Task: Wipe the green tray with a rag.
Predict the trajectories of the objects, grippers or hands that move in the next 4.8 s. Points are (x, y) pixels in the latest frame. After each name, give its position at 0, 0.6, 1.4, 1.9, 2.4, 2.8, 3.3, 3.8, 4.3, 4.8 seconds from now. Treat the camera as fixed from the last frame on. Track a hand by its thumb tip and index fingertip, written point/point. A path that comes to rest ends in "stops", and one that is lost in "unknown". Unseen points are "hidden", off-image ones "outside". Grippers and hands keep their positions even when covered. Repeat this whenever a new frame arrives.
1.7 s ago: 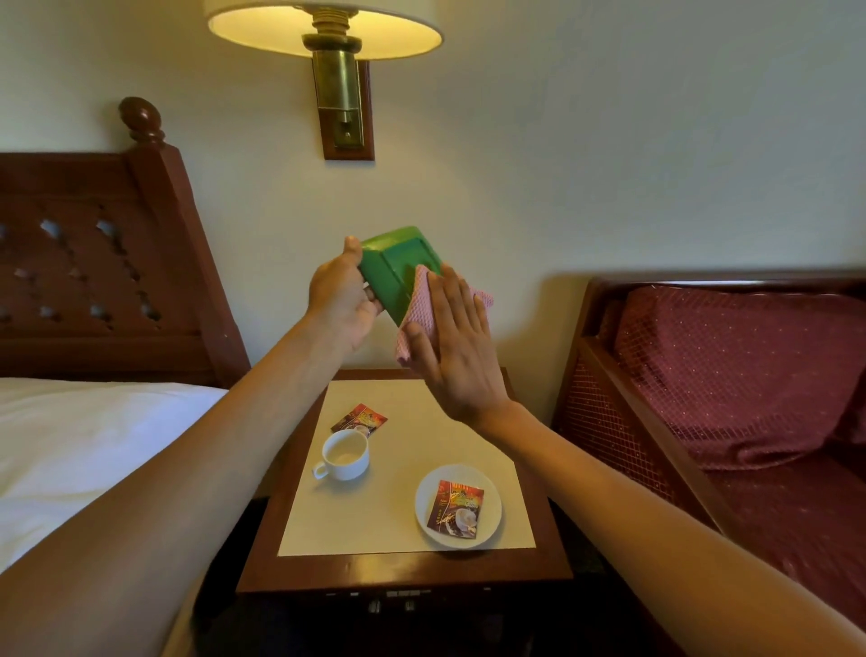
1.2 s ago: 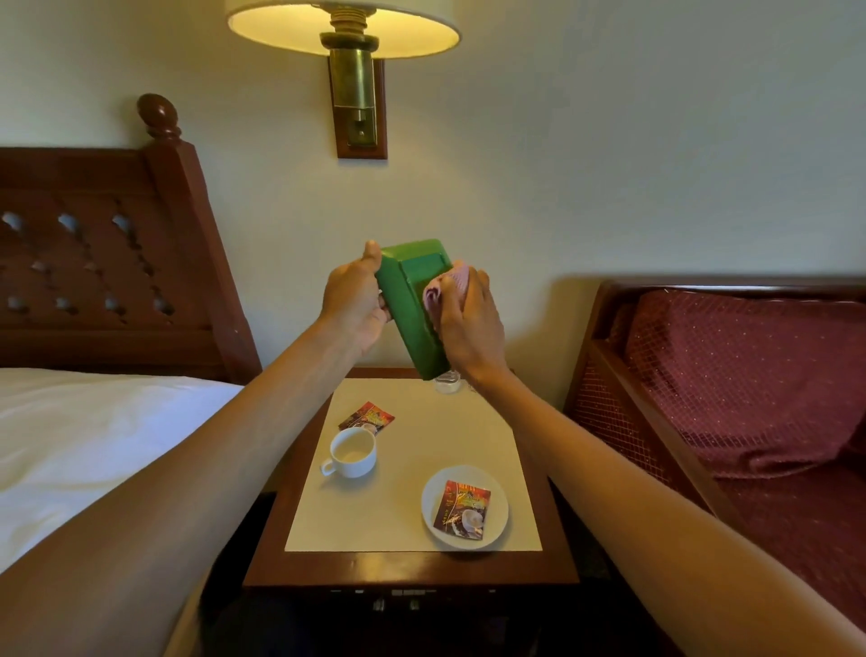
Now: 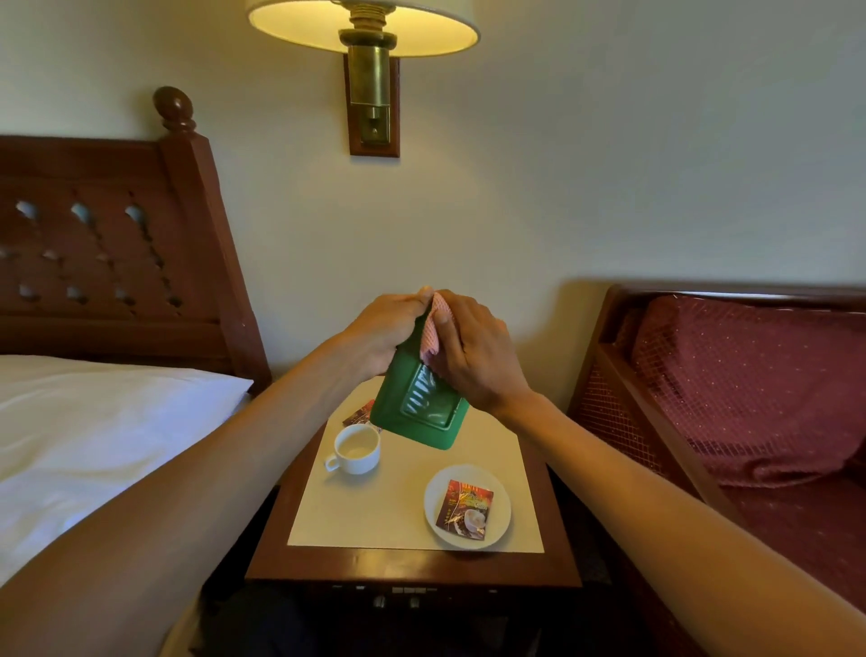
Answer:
green rectangular tray: (422, 386) (422, 365) (418, 309) (419, 284) (421, 325) (426, 332) (429, 343) (422, 291) (441, 324) (436, 306)
pink rag: (430, 336) (444, 328) (428, 315) (434, 312) (453, 310) (458, 311) (482, 322) (474, 313) (499, 305) (470, 307)
left hand: (431, 289)/(443, 313) (433, 274)/(442, 304) (384, 241)/(408, 263) (380, 241)/(406, 257) (375, 254)/(384, 275) (381, 259)/(392, 278) (427, 290)/(432, 303) (403, 250)/(403, 263) (422, 318)/(425, 304) (441, 281)/(437, 285)
right hand: (441, 310)/(433, 302) (448, 319)/(457, 297) (426, 327)/(448, 284) (419, 333)/(441, 285) (464, 282)/(434, 307) (470, 270)/(435, 308) (466, 290)/(478, 331) (490, 281)/(465, 307) (492, 265)/(491, 307) (487, 274)/(454, 312)

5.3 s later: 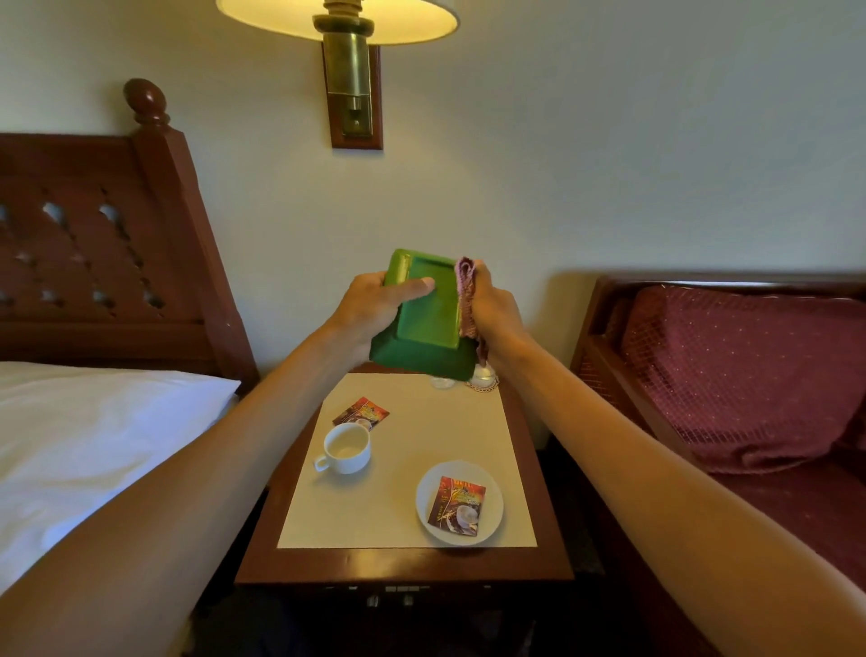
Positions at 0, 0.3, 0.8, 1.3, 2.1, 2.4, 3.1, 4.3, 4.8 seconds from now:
green rectangular tray: (425, 313) (419, 283) (430, 330) (436, 312) (439, 298) (432, 312) (422, 313) (441, 334) (467, 386)
pink rag: (467, 299) (458, 310) (480, 301) (488, 289) (473, 273) (461, 295) (482, 291) (487, 350) (518, 363)
left hand: (433, 286)/(430, 290) (421, 255)/(417, 258) (418, 322)/(431, 304) (428, 298)/(428, 284) (443, 271)/(436, 275) (430, 286)/(422, 289) (409, 299)/(403, 296) (400, 324)/(402, 317) (429, 391)/(437, 380)
right hand: (478, 264)/(447, 304) (470, 272)/(438, 315) (463, 271)/(465, 310) (497, 266)/(479, 300) (486, 246)/(458, 286) (469, 269)/(450, 311) (483, 260)/(481, 304) (483, 312)/(462, 333) (497, 391)/(509, 361)

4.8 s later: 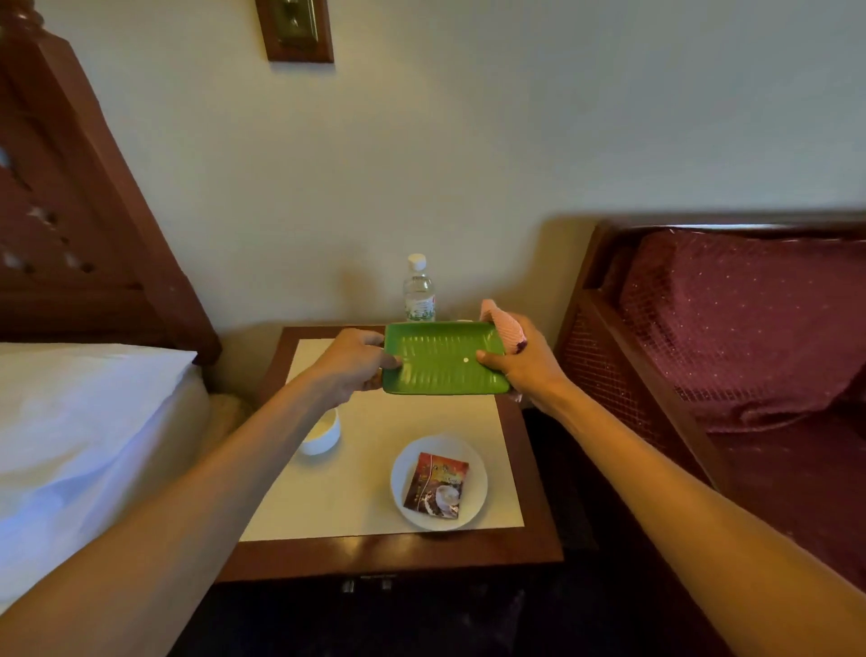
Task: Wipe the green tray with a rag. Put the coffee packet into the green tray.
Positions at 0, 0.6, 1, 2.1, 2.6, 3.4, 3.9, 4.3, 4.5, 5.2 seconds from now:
green rectangular tray: (444, 358) (449, 389) (448, 379) stops
pink rag: (503, 328) (504, 366) (510, 359) (453, 404) (425, 437) (367, 488) stops
red coffee packet: (331, 386) (331, 386) (331, 386) (331, 386) (331, 386) (331, 386) (338, 385) (371, 355) (407, 359) (430, 377)
red coffee packet: (437, 485) (437, 485) (437, 485) (437, 485) (437, 485) (434, 483) (439, 481) (443, 427) (467, 389) (462, 374)
left hand: (399, 364)/(408, 352) (415, 387)/(418, 376) (418, 381)/(409, 373) (422, 476)/(410, 456) (361, 455)/(374, 437) (334, 373)/(314, 378) (342, 407)/(321, 391) (365, 367)/(365, 346) (404, 354)/(397, 345) (428, 373)/(407, 356)
right hand: (480, 361)/(493, 326) (482, 376)/(501, 358) (494, 359)/(511, 345) (447, 371)/(447, 381) (428, 390)/(421, 420) (423, 474)/(437, 450) (423, 487)/(437, 451) (427, 414)/(431, 402) (448, 378)/(457, 367) (452, 366)/(453, 344)

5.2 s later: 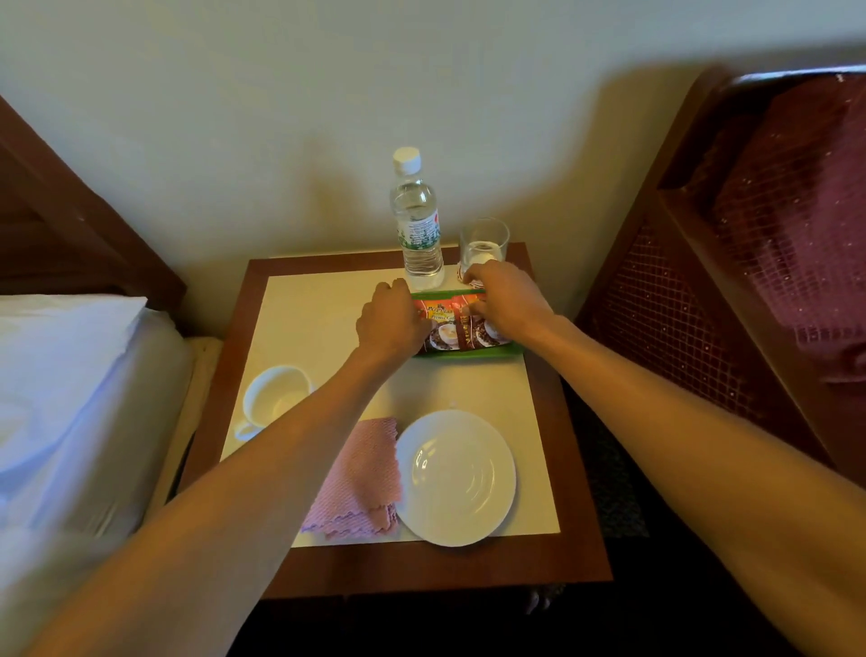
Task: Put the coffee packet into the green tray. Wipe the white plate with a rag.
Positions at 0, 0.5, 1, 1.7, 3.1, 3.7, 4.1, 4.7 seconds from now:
green rectangular tray: (460, 326) (460, 326) (466, 326) (459, 353) stops
pink rag: (359, 478) (359, 478) (359, 478) (359, 478) (532, 423) (497, 430) (459, 405) (418, 397)
white plate: (453, 477) (453, 477) (453, 477) (453, 477) (453, 475) (457, 406) (421, 397) (386, 380)
left hand: (434, 321)/(405, 297) (446, 324)/(442, 311) (426, 324)/(420, 311) (355, 432)/(363, 413) (416, 461)/(390, 490) (401, 384)/(417, 397) (346, 365)/(381, 366) (308, 343)/(384, 350)
right hand: (465, 310)/(467, 278) (484, 336)/(478, 303) (488, 327)/(505, 299) (400, 405)/(407, 378) (554, 369)/(550, 368) (490, 399)/(498, 390) (480, 341)/(467, 336) (354, 463)/(383, 405)

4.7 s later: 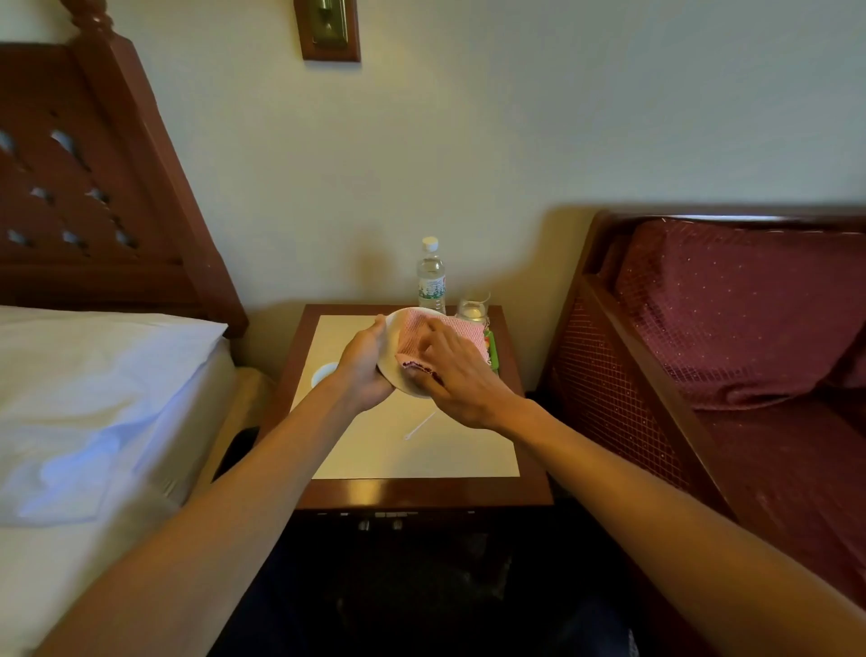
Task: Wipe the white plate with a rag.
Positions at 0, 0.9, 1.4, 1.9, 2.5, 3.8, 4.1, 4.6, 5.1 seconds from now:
pink rag: (440, 341) (445, 324) (438, 306) (447, 283) (446, 279) (426, 291) (455, 287) (419, 293) (421, 289)
white plate: (417, 351) (428, 344) (431, 301) (409, 278) (428, 303) (425, 298) (405, 292) (419, 293) (417, 291)
left hand: (383, 318)/(419, 329) (385, 305)/(434, 312) (381, 279)/(424, 286) (358, 249)/(409, 265) (376, 247)/(432, 260) (362, 238)/(422, 279) (336, 227)/(368, 266) (341, 231)/(403, 270) (352, 233)/(402, 268)
right hand: (407, 369)/(419, 353) (410, 346)/(412, 304) (401, 339)/(397, 295) (420, 316)/(413, 273) (413, 306)/(409, 262) (404, 328)/(387, 291) (439, 303)/(428, 265) (384, 321)/(372, 280) (388, 321)/(377, 281)

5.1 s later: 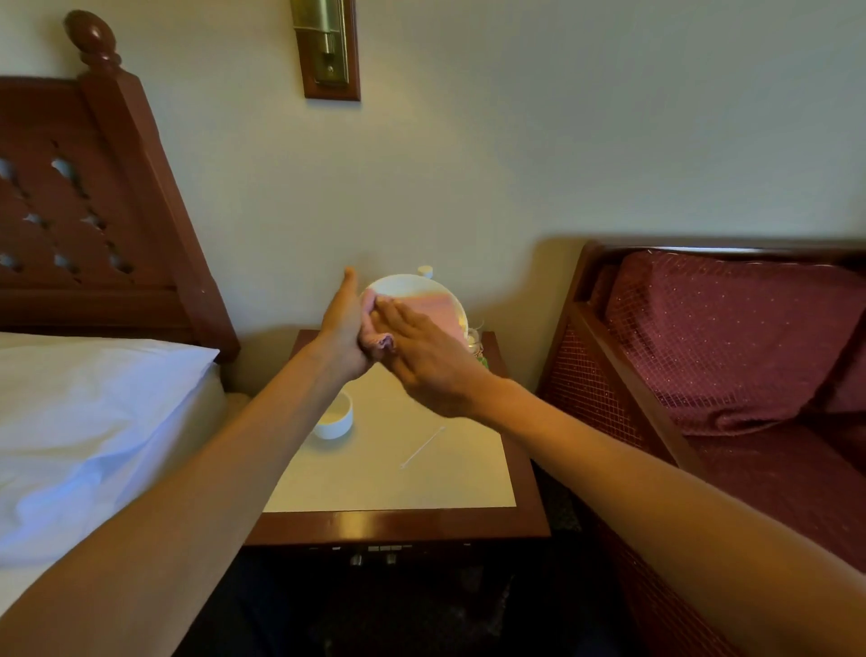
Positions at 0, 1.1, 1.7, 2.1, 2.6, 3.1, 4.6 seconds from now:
pink rag: (419, 320) (423, 326) (444, 299) (455, 278) (406, 323) (405, 334) (365, 323)
white plate: (414, 321) (393, 313) (397, 330) (394, 345) (407, 335) (408, 334) (358, 313)
left hand: (352, 264)/(400, 298) (330, 249)/(369, 295) (336, 264)/(390, 306) (335, 287)/(366, 321) (344, 278)/(407, 317) (353, 278)/(413, 320) (285, 253)/(330, 301)
right hand: (387, 351)/(376, 311) (410, 357)/(391, 319) (415, 323)/(406, 287) (450, 232)/(456, 257) (377, 350)/(376, 309) (373, 373)/(363, 334) (346, 363)/(330, 329)

